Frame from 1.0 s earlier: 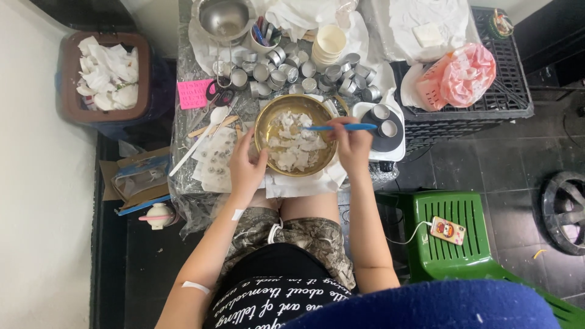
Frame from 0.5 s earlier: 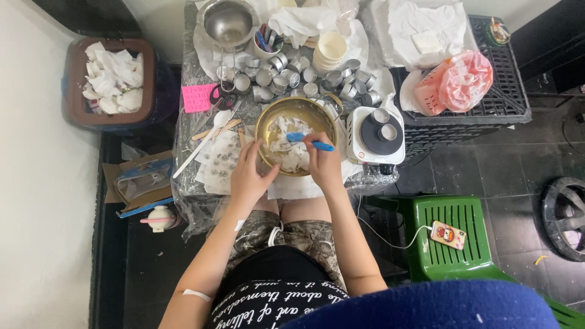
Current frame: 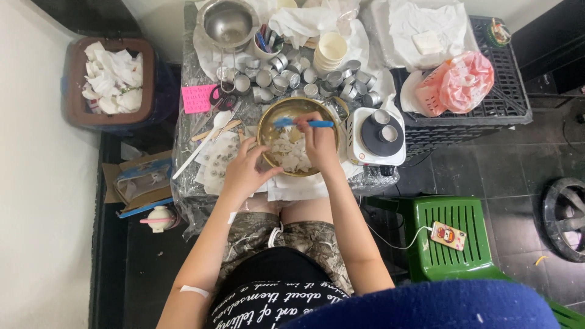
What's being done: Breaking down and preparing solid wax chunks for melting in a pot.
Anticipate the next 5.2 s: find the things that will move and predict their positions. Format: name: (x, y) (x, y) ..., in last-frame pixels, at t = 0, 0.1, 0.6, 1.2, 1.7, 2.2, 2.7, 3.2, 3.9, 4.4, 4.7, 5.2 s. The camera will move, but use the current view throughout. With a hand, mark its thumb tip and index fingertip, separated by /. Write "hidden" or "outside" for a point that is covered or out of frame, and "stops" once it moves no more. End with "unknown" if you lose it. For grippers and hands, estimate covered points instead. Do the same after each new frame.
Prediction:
blue plastic spatula: (303, 123) (300, 129) (323, 132) (323, 113) (312, 113) (333, 116) (346, 128) (352, 142) (332, 149) (350, 145) (318, 154) (335, 150)
left hand: (281, 170)/(266, 149) (283, 173)/(266, 152) (284, 172)/(265, 157) (285, 173)/(267, 160) (272, 159)/(265, 156) (274, 155)/(266, 156) (267, 150)/(265, 150) (263, 146)/(262, 147) (264, 148)/(261, 149) (266, 155)/(251, 133) stops
right hand: (305, 120)/(301, 122) (301, 127)/(298, 129) (323, 129)/(319, 131) (327, 111)/(327, 108) (316, 110)/(315, 108) (333, 117)/(332, 112) (346, 129)/(344, 123) (355, 134)/(352, 137) (332, 146)/(331, 144) (350, 138)/(352, 138) (318, 153)/(319, 151) (334, 146)/(335, 145)

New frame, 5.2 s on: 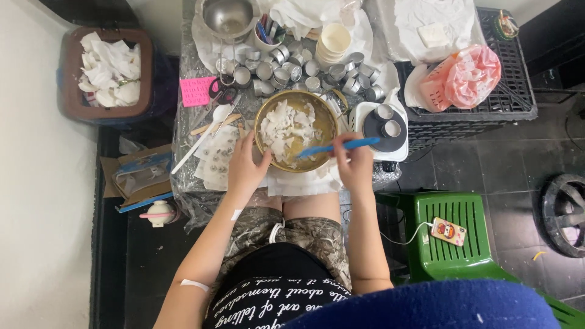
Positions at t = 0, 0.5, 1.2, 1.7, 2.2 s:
blue plastic spatula: (337, 147) (297, 153) (313, 116) (301, 100) (321, 124)
right hand: (337, 142)/(338, 142) (290, 156)/(297, 152) (310, 116)/(317, 108) (294, 99)/(294, 97) (314, 119)/(311, 116)

